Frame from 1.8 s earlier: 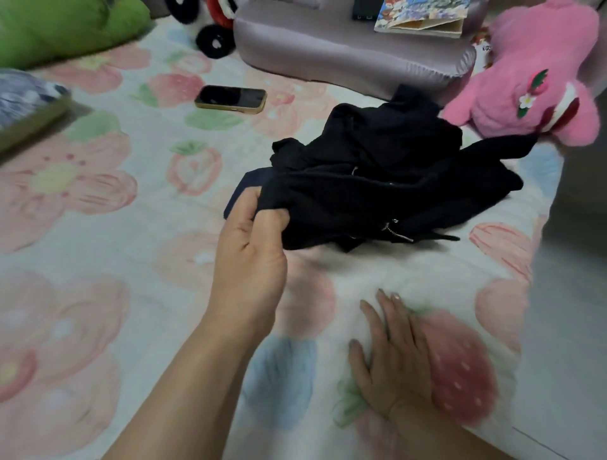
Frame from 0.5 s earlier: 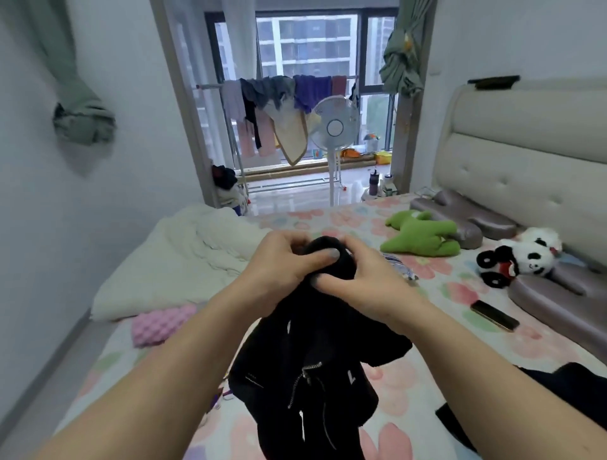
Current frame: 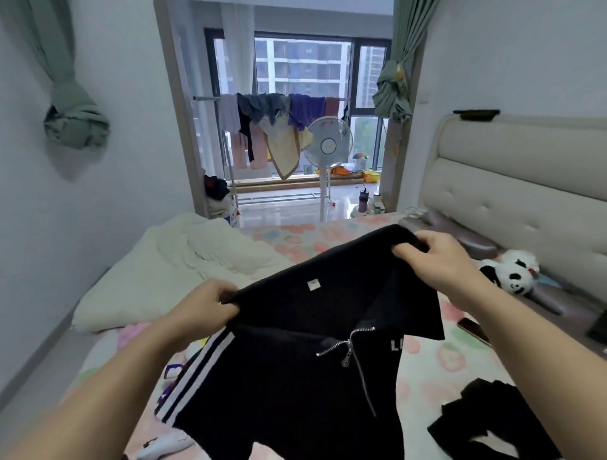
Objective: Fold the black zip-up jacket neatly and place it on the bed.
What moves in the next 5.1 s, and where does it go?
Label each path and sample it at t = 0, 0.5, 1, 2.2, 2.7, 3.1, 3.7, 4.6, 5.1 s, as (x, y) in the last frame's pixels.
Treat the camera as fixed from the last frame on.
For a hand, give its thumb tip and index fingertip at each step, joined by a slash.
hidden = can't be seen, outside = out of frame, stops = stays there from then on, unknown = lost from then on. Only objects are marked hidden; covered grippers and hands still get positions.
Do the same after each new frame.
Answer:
black zip-up jacket with white stripes: (318, 360) (427, 348) (470, 320) (415, 311) (398, 397) (389, 395) outside outside outside
left hand: (229, 310)/(243, 311) (384, 279)/(371, 239) (510, 224)/(496, 233) (339, 226)/(337, 238) (292, 307)/(290, 323) (287, 360)/(285, 367) (275, 397)/(267, 385) outside outside
right hand: (392, 244)/(395, 255) (516, 268)/(500, 271) (483, 254)/(481, 243) (508, 236)/(506, 226) (476, 313)/(495, 321) (479, 324)/(502, 328) (403, 367)/(402, 359) outside (438, 459)/(448, 445)

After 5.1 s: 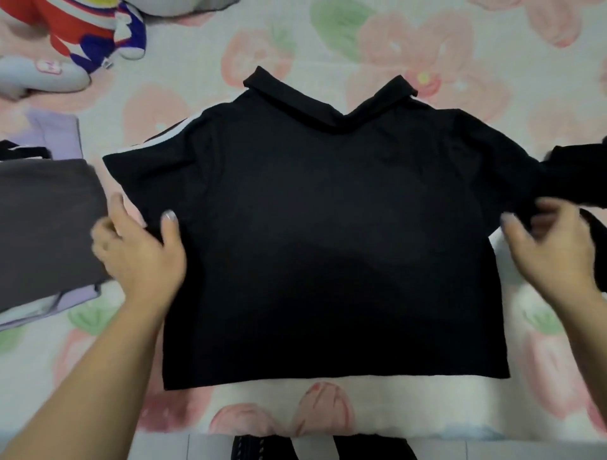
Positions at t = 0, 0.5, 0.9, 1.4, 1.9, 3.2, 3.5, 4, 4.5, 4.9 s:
black zip-up jacket with white stripes: (332, 237) (334, 230) (331, 221) (338, 212) (276, 230) (362, 230) (374, 235) (386, 204) (404, 189) (369, 216)
left hand: (167, 215)/(117, 194) (179, 129)/(133, 129) (289, 214)/(270, 175) (206, 256)/(151, 252) (175, 283)/(164, 280) (305, 280)/(291, 243) (305, 282)/(289, 245) (389, 234)/(374, 205) (518, 191)/(492, 163) (391, 123)/(403, 125)
right hand: (501, 217)/(534, 204) (479, 129)/(528, 118) (362, 204)/(366, 169) (251, 205)/(244, 166) (141, 172)/(133, 138) (283, 123)/(271, 94) (292, 161)/(293, 128) (465, 234)/(492, 217) (470, 298)/(475, 299) (384, 333)/(372, 294)

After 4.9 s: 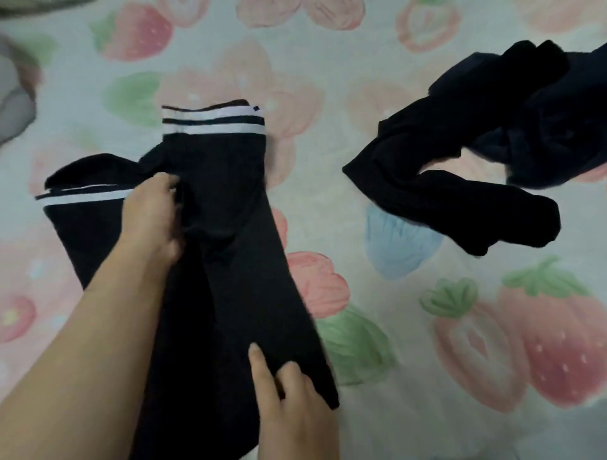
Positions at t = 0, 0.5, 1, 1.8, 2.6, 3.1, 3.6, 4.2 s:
black zip-up jacket with white stripes: (204, 280) (189, 306) (184, 302) (181, 303) (172, 299) (172, 299) (170, 299) (128, 229)
left hand: (189, 177)/(200, 174) (175, 206)/(133, 168) (191, 211)/(180, 233) (166, 211)/(149, 207) (203, 242)/(174, 202) (178, 411)/(162, 372) (157, 425)/(83, 400) outside
right hand: (263, 405)/(243, 362) outside/(247, 417) (253, 345)/(255, 307) (241, 340)/(252, 301) (217, 220)/(210, 186) (227, 361)/(228, 314) (281, 356)/(308, 331) (209, 157)/(191, 167)

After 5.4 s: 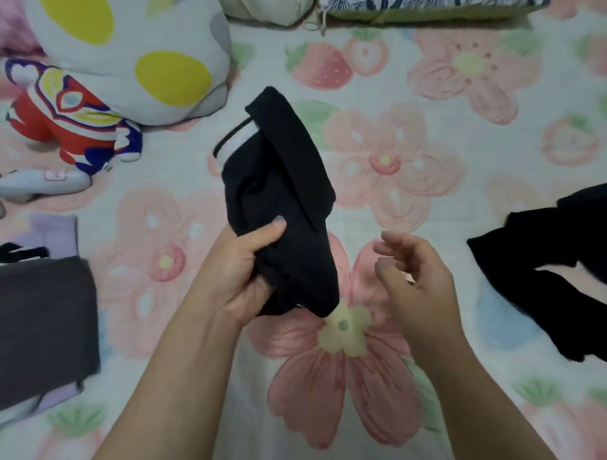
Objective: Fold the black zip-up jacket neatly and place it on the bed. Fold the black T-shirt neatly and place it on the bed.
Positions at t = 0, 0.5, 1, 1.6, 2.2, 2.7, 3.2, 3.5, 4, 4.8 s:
black zip-up jacket with white stripes: (283, 204) (285, 292) (285, 311) (291, 307) (292, 311) (246, 323) (4, 319) (20, 312) (39, 236) (39, 236)
plain black T-shirt: (541, 266) (541, 266) (541, 266) (541, 266) (541, 266) (541, 266) (541, 266) (541, 266) (541, 266) (549, 256)
left hand: (290, 223)/(292, 197) (207, 323)/(196, 305) (192, 353)/(188, 369) (180, 265)/(192, 267) (191, 313)/(188, 337) (126, 323)/(107, 316) outside outside (255, 366)/(236, 327) (551, 258)/(508, 207)
right hand: (374, 258)/(379, 230) (346, 315)/(356, 294) (366, 347)/(370, 360) (355, 252)/(347, 251) (355, 300)/(367, 308) (263, 311)/(286, 268) (21, 310)/(71, 271) (12, 349)/(24, 286) (344, 334)/(385, 297) (511, 377)/(554, 360)

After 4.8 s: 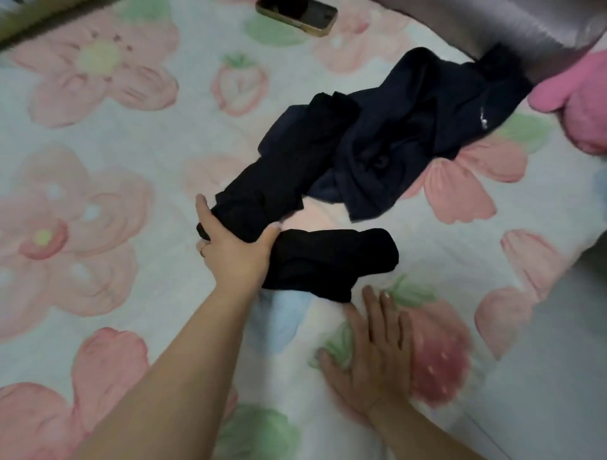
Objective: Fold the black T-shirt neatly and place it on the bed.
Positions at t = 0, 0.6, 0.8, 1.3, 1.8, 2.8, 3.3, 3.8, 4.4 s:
left hand: (272, 221)/(207, 197) outside unknown
right hand: (323, 349)/(349, 298) (268, 321)/(268, 330) unknown

